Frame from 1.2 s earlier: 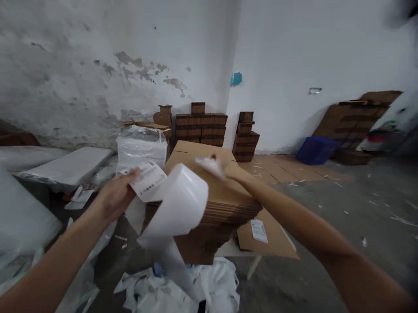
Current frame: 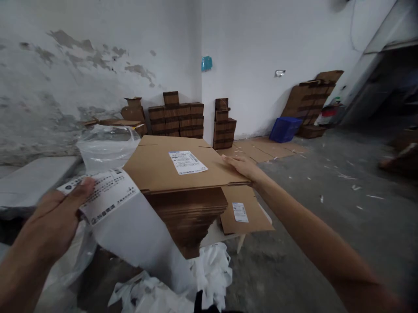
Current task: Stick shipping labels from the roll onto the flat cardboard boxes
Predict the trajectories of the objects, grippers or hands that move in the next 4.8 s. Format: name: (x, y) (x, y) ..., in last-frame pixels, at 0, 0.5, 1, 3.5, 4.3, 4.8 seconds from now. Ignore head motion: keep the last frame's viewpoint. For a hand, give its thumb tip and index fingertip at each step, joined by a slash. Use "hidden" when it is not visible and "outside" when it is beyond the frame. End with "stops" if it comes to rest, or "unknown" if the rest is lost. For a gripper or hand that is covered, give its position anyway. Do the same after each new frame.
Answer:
strip of shipping labels: (121, 209) (117, 213) (127, 224) (98, 222) (109, 222) (113, 222)
flat cardboard box: (183, 163) (179, 167) (180, 173) (223, 236) stops
flat cardboard box: hidden hidden hidden (167, 204) (167, 204) (205, 218)
white shipping label: (187, 162) (184, 166) (186, 172) (223, 228) stops
left hand: (99, 181)/(86, 216) (96, 192)/(93, 220) (115, 209)/(119, 215) (101, 214)/(110, 191) unknown
right hand: (220, 157)/(217, 164) (223, 162)/(218, 167) (228, 191)/(232, 174) (110, 181)/(112, 145) unknown

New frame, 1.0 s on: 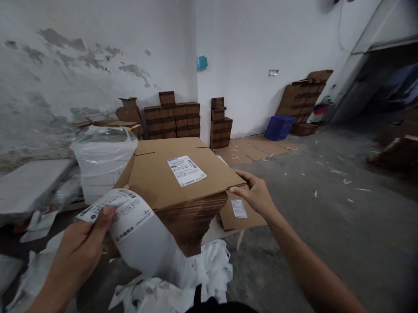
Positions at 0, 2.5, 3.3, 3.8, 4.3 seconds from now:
strip of shipping labels: (131, 222) (106, 218) (114, 220) (117, 221) (102, 217)
flat cardboard box: (182, 171) (226, 228) (226, 228) (226, 228) hidden
flat cardboard box: hidden (172, 199) (172, 199) (208, 213) (228, 221)
white shipping label: (186, 170) (225, 221) (225, 221) (225, 221) hidden
white shipping label: hidden (113, 184) hidden hidden (221, 220)
left hand: (119, 207)/(123, 214) (108, 211)/(114, 190) unknown
right hand: (227, 188)/(231, 171) (118, 178)/(117, 144) unknown

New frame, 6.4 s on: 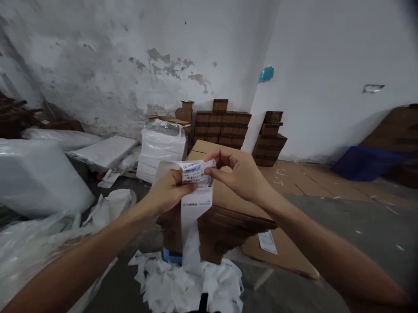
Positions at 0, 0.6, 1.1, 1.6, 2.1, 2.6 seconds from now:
strip of shipping labels: (196, 193) (173, 182) (182, 190) (192, 184) (189, 196) (177, 191)
flat cardboard box: (225, 191) (225, 191) (250, 212) (282, 240) stops
white shipping label: (197, 172) (219, 174) (243, 205) (273, 242) stops
white shipping label: hidden hidden hidden (190, 165) (182, 188) (219, 181)
left hand: (199, 182)/(202, 178) (162, 168)/(166, 169) (186, 175)/(186, 179) (200, 176)/(200, 160) (173, 169)/(181, 169) (179, 173)/(174, 177)
right hand: (206, 170)/(207, 159) (224, 160)/(231, 154) unknown

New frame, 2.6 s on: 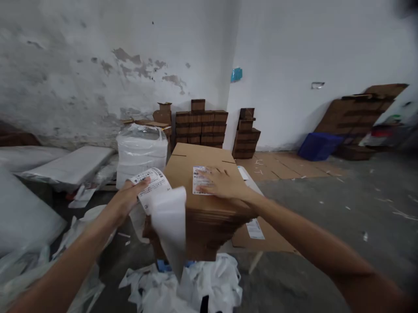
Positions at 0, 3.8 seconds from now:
strip of shipping labels: (160, 198) (184, 198)
white shipping label: (204, 180) (267, 220)
left hand: (159, 179)/(155, 184) (190, 193)/(188, 188)
right hand: (202, 184)/(204, 169) (194, 181)/(192, 167)

